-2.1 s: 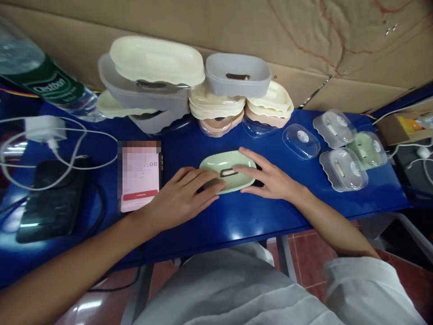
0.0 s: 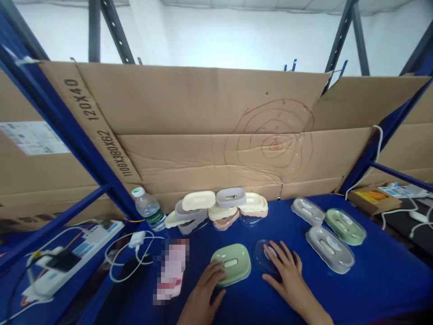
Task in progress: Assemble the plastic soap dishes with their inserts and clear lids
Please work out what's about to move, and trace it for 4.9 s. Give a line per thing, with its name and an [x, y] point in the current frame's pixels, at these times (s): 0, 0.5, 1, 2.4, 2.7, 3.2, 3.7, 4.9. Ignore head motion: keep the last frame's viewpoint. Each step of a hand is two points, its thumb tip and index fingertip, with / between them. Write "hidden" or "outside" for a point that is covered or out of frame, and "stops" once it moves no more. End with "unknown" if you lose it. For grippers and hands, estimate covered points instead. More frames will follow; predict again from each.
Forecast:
green slotted soap dish: [231, 264] [234, 263] [235, 257] [232, 250] [237, 248] [271, 251] [279, 212] [285, 211]
clear lid with sticker: [267, 255] [233, 241] [228, 249] [230, 248] [233, 244] [267, 247] [277, 208] [285, 209]
gray slotted soap dish: [231, 197] [231, 197] [231, 197] [231, 197] [231, 197] [231, 197] [231, 197] [211, 226]
left hand: [219, 289]/[228, 273] [219, 275]/[225, 269] [217, 272]/[219, 262] [217, 258]/[222, 246] [199, 237]/[200, 238] [193, 234]/[194, 234] [193, 234]/[194, 234] [201, 246]/[202, 227]
right hand: [266, 269]/[263, 246] [240, 261]/[235, 238] [236, 268]/[232, 246] [238, 268]/[229, 248] [239, 264]/[232, 239] [267, 263]/[265, 240] [267, 216]/[268, 197] [249, 220]/[246, 216]

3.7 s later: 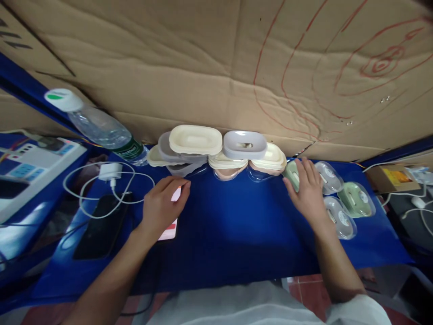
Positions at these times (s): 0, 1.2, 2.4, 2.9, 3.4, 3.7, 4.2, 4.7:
gray slotted soap dish: [244, 144] [214, 184] [227, 200] stops
cream oval tray: [271, 155] [264, 162] [227, 200] [227, 201] [227, 201] [227, 201] hidden hidden
cream oval tray: [196, 140] [196, 140] [196, 140] [197, 139] [238, 146] [242, 149] [238, 148] [238, 148]
clear lid with sticker: hidden hidden hidden hidden [187, 143] [187, 147] [227, 198] [226, 194]
left hand: [187, 184]/[188, 183] [199, 206]/[203, 191] [217, 218]/[223, 212] [192, 190]/[197, 180] [190, 166]/[192, 144] [186, 160]/[188, 141] [213, 218]/[228, 209] [213, 211]/[217, 190]
right hand: [284, 180]/[295, 159] [261, 181]/[258, 176] [238, 212]/[229, 195] [208, 154]/[204, 147] [253, 160]/[249, 159] [253, 160]/[247, 161] [237, 222]/[225, 196] [239, 211]/[231, 199]

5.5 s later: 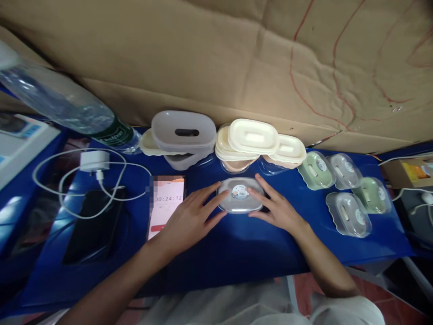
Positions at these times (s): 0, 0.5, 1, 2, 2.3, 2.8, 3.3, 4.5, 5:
gray slotted soap dish: [240, 197] [240, 197] [241, 195] [284, 191] [290, 191] stops
cream oval tray: [253, 136] [253, 136] [253, 136] [253, 136] [256, 137] [231, 206] [237, 219] [227, 203] hidden
clear lid with sticker: [240, 193] [240, 194] [241, 193] [284, 187] [290, 186] stops
gray slotted soap dish: [184, 131] [184, 131] [184, 131] [184, 131] [184, 131] [188, 131] [228, 198] [227, 202] [229, 203]
clear lid with sticker: [244, 138] [244, 138] [244, 138] [244, 138] [244, 138] [244, 138] [244, 138] [241, 185] [230, 201]
left hand: [224, 211]/[229, 193] [225, 210]/[229, 192] [226, 211]/[227, 193] [223, 209]/[230, 200] [214, 203]/[225, 193] [192, 147]/[189, 139] [228, 221]/[235, 219] [222, 219]/[211, 177] [223, 221]/[223, 184]
right hand: [251, 213]/[249, 189] [250, 213]/[247, 193] [250, 213]/[245, 196] [280, 199]/[289, 175] [266, 154]/[257, 148] [242, 226]/[237, 224] [244, 227]/[242, 207] [248, 205]/[248, 188] [236, 221]/[227, 206]

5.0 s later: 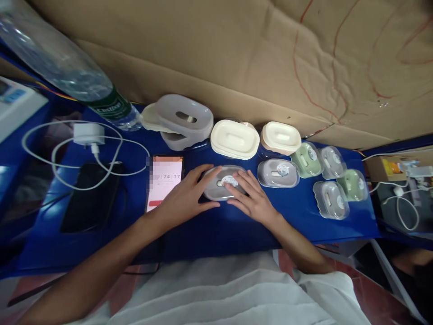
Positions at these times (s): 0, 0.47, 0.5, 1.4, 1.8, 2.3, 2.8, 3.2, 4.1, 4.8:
gray slotted soap dish: [278, 174] [278, 174] [278, 174] [335, 159] [352, 164] stops
clear lid with sticker: [279, 171] [279, 171] [279, 171] [338, 156] [353, 160] stops
gray slotted soap dish: [225, 184] [227, 189] [227, 187] [230, 196] [245, 201] [331, 161] [321, 157] stops
clear lid with sticker: [227, 181] [227, 186] [227, 184] [232, 194] [247, 198] [332, 158] [322, 154] stops
gray slotted soap dish: [185, 116] [185, 116] [185, 116] [185, 116] [185, 116] [185, 116] [185, 116] [186, 120] [233, 193] [240, 201]
cream oval tray: [235, 138] [235, 138] [235, 138] [235, 138] [235, 138] [235, 138] [235, 138] [239, 140] [253, 202] [240, 199]
left hand: [219, 201]/[221, 165] [217, 200]/[222, 170] [216, 200]/[223, 170] [217, 206]/[227, 179] [228, 213]/[240, 181] [233, 198]/[247, 173] [221, 159]/[234, 142] [193, 141]/[200, 120] [242, 210]/[247, 204] [224, 213]/[231, 206]
right hand: [231, 201]/[224, 186] [239, 204]/[238, 182] [244, 203]/[244, 180] [327, 159]/[352, 149] [258, 230]/[259, 194] [318, 173]/[338, 154] [305, 162]/[322, 147] [240, 160]/[237, 150] [253, 217]/[254, 197] [250, 217]/[244, 209]

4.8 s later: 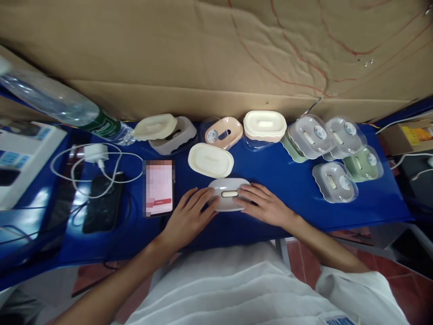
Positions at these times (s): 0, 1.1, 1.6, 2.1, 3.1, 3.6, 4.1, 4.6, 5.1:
gray slotted soap dish: [229, 194] [223, 197] [222, 199] [222, 200] [344, 175] stops
cream oval tray: [211, 160] [211, 160] [211, 160] [211, 160] [206, 175] [216, 177] [213, 179] [208, 186] [215, 171]
clear lid with sticker: [214, 135] [247, 155] [222, 194] [224, 198] [346, 171] [351, 174] stops
peach slotted soap dish: [224, 134] [224, 134] [224, 134] [224, 134] [224, 134] [224, 134] [228, 152] [207, 167] [208, 169]
left hand: [214, 208]/[220, 200] [208, 211]/[212, 201] [211, 211]/[218, 194] [210, 214]/[216, 197] [195, 189]/[200, 184] [205, 189]/[212, 185] [205, 192]/[211, 192] [204, 187]/[203, 168] [203, 187]/[205, 176]
right hand: [242, 209]/[234, 202] [270, 149]/[267, 143] [227, 216]/[223, 189] [224, 218]/[208, 205] [332, 185]/[349, 169] [252, 175]/[244, 161] [232, 166]/[228, 161] [220, 188]/[209, 178] [227, 180]/[213, 176]

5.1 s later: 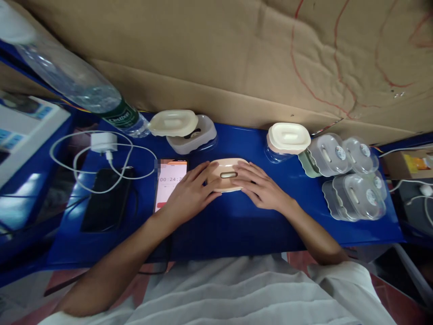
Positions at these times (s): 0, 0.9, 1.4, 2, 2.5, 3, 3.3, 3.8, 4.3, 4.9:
cream oval tray: [228, 175] [234, 175] [234, 174] [236, 186] [230, 196] hidden hidden hidden hidden hidden
peach slotted soap dish: [228, 174] [234, 176] [233, 175] [235, 186] [229, 197] [231, 186] [233, 183] [239, 180] stops
clear lid with sticker: [204, 148] [204, 148] [205, 144] [227, 150] [231, 155] [232, 182] [234, 181] [239, 177] stops
left hand: [218, 191]/[221, 180] [220, 193]/[225, 179] [204, 166]/[197, 146] [217, 164]/[222, 155] [222, 171]/[224, 154] [221, 202]/[232, 188] [221, 199]/[233, 184] [230, 195]/[235, 170] [228, 198]/[233, 171] [227, 194]/[233, 172]
right hand: [244, 187]/[231, 181] [242, 190]/[236, 180] [242, 189]/[235, 178] [242, 200]/[238, 189] [236, 211]/[232, 196] [237, 197]/[230, 181] [243, 195]/[234, 178] [252, 192]/[248, 171] [250, 195]/[245, 178] [250, 193]/[250, 169]

